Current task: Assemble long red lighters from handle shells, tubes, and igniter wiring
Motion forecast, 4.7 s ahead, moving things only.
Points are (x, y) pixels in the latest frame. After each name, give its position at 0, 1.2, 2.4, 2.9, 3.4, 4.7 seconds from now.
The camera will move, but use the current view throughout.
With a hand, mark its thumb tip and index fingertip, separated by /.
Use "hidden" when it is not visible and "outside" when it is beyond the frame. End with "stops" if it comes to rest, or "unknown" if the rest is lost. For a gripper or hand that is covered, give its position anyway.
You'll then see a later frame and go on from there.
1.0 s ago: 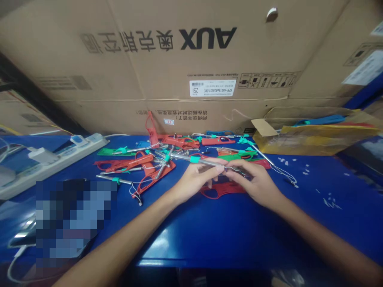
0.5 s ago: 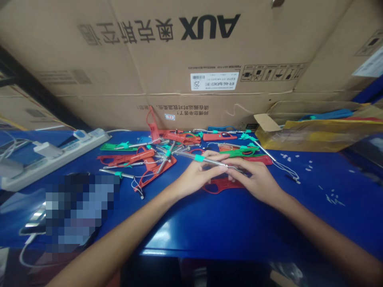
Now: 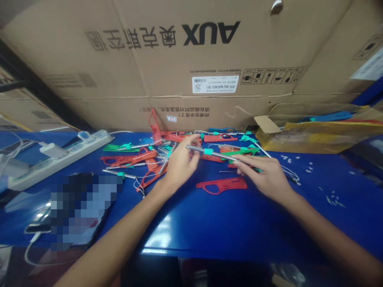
metal tube with green collar and wires: (211, 152) hidden (189, 183) (189, 182) (188, 181) (181, 188)
left hand: (197, 150)/(200, 138) (212, 168)/(227, 161) (199, 187)/(201, 186) (199, 186)/(201, 184) (200, 185)/(199, 182) (200, 189)/(202, 188)
right hand: (237, 164)/(229, 158) (229, 172)/(225, 154) (228, 184)/(221, 181) (228, 183)/(228, 183) (226, 184)/(226, 183) (225, 190)/(230, 191)

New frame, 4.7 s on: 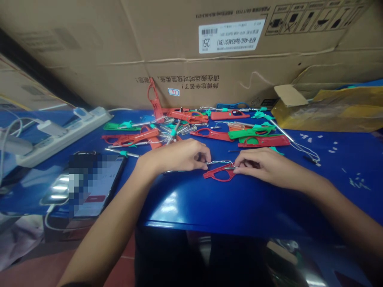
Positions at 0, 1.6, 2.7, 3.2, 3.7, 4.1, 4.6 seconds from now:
metal tube with green collar and wires: (186, 167) (191, 160) stops
red lighter handle shell: (229, 171) (233, 156) (235, 156) (237, 157) (237, 158) stops
left hand: (206, 168)/(208, 167) (210, 154)/(209, 158) (209, 154)/(211, 155) (216, 157)/(218, 153) (218, 162)/(220, 158) (218, 163)/(219, 159) (219, 164)/(225, 161)
right hand: (234, 170)/(238, 171) (234, 158)/(240, 161) (236, 158)/(237, 160) (236, 160)/(237, 162) (236, 160)/(237, 162) (235, 153)/(231, 146) (231, 153)/(228, 155)

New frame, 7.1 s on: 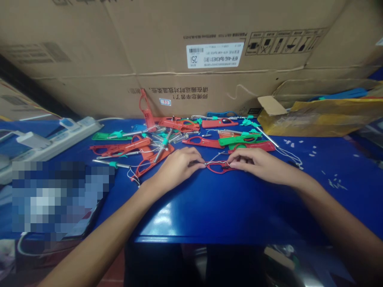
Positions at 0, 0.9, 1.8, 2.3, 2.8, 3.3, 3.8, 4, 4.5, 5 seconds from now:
clear lighter fuel tank with valve: hidden hidden hidden hidden hidden hidden (179, 139) (181, 138) (194, 148) (197, 154)
left hand: (205, 166)/(206, 166) (211, 174)/(215, 161) (210, 171)/(214, 166) (212, 172)/(214, 168) (170, 136)/(170, 131) (179, 145)/(178, 141) (178, 143)/(174, 141) (182, 142)/(177, 141) (198, 150)/(199, 148) (201, 154)/(201, 153)
right hand: (229, 165)/(229, 166) (229, 167)/(219, 165) (229, 174)/(216, 165) (227, 174)/(217, 167) (227, 171)/(220, 164) (235, 160)/(228, 161) (292, 139)/(289, 143) (293, 143)/(292, 146) (287, 146)/(291, 147) (288, 147)/(289, 150)

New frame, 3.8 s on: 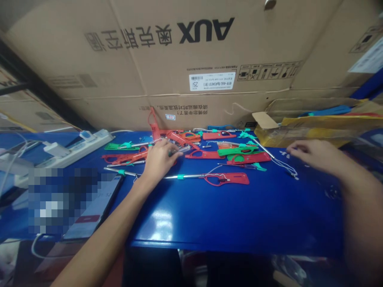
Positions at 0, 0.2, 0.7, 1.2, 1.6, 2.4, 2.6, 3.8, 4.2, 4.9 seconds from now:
clear lighter fuel tank with valve: (182, 150) (184, 149) (195, 158) (197, 163) (199, 164) (202, 165) (207, 171) stops
left hand: (181, 153)/(177, 152) (185, 152)/(180, 151) (198, 160)/(200, 158) (201, 164)/(201, 162) (200, 166)/(202, 164) (207, 168)/(212, 165) (211, 174)/(217, 173) (211, 176)/(216, 172) (210, 174)/(214, 169) (211, 175)/(212, 174)
right hand: (286, 151)/(284, 154) (288, 154)/(288, 157) (284, 157)/(288, 158) (284, 158)/(286, 161) (282, 157)/(282, 158) (230, 164)/(229, 165) (220, 171)/(220, 170) (219, 173)/(217, 175) (221, 172)/(216, 167) (218, 170)/(217, 174)

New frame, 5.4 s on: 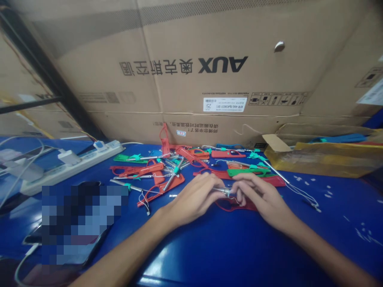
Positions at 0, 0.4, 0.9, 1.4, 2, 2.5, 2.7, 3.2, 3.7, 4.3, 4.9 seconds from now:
clear lighter fuel tank with valve: (222, 191) (242, 187) (244, 182) (243, 190) (245, 191) (246, 193) (246, 193) (245, 192) (245, 191) (244, 191) (242, 194)
left hand: (224, 196)/(225, 191) (238, 189)/(249, 186) (234, 187)/(229, 185) (231, 189)/(233, 189) (228, 189)/(227, 189) (222, 194)/(221, 193) (223, 194)/(222, 194) (228, 191)/(232, 192) (231, 191)/(232, 196) (229, 192)/(231, 196) (228, 192)/(229, 198)
right hand: (239, 184)/(231, 181) (234, 193)/(225, 186) (244, 185)/(237, 181) (243, 195)/(240, 193) (244, 195)/(240, 192) (245, 198)/(242, 193) (245, 198)/(242, 194) (244, 197)/(240, 193) (244, 196)/(240, 192) (244, 196)/(239, 192) (243, 200)/(237, 196)

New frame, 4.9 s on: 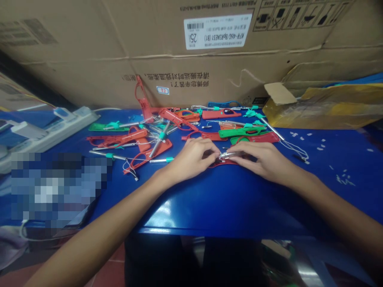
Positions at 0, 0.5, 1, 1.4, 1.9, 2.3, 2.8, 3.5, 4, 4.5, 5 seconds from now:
metal tube with green collar and wires: (172, 159) (172, 159) (172, 159) (172, 159) (172, 159) (172, 159) (172, 159) (172, 159) (172, 159) (183, 158) (186, 157)
left hand: (217, 154)/(218, 159) (217, 154)/(219, 159) (218, 153)/(220, 158) (218, 153)/(221, 158) (218, 154)/(220, 158) (219, 155)/(220, 159) (218, 155)/(220, 159) (218, 156)/(220, 162) (219, 155)/(221, 158) (206, 170)/(207, 157) (206, 168)/(209, 160)

